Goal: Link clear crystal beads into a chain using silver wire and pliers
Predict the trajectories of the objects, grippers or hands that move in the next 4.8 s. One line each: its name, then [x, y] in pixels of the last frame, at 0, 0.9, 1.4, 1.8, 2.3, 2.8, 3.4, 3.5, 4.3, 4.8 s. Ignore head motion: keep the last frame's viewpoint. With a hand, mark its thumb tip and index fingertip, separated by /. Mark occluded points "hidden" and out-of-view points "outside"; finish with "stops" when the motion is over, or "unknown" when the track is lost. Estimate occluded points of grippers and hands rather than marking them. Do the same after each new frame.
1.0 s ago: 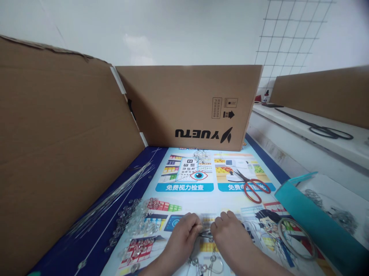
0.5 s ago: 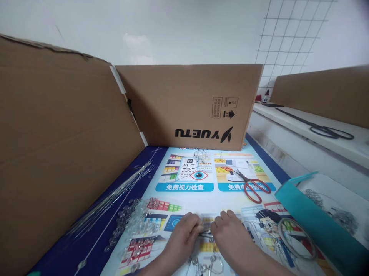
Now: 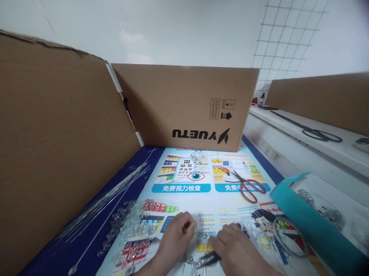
small metal pliers: [210, 259] [210, 275] outside outside outside [212, 274] [214, 235] stops
crystal bead and silver wire chain: [191, 259] [194, 266] [195, 267] [193, 266] [192, 268] [193, 265] [196, 261] [197, 262] stops
left hand: [192, 223]/[191, 231] [199, 229]/[201, 234] [201, 237]/[204, 245] [196, 235]/[201, 235] [199, 242]/[203, 251] [194, 230]/[198, 236] [197, 230]/[200, 234] [197, 231]/[200, 235] [199, 231]/[199, 240] [197, 231]/[199, 235]
right hand: [217, 249]/[215, 248] [209, 264]/[211, 263] [210, 266]/[212, 265] [209, 266]/[213, 265] [210, 265]/[212, 265] [212, 262]/[214, 262] [223, 234]/[221, 232] stops

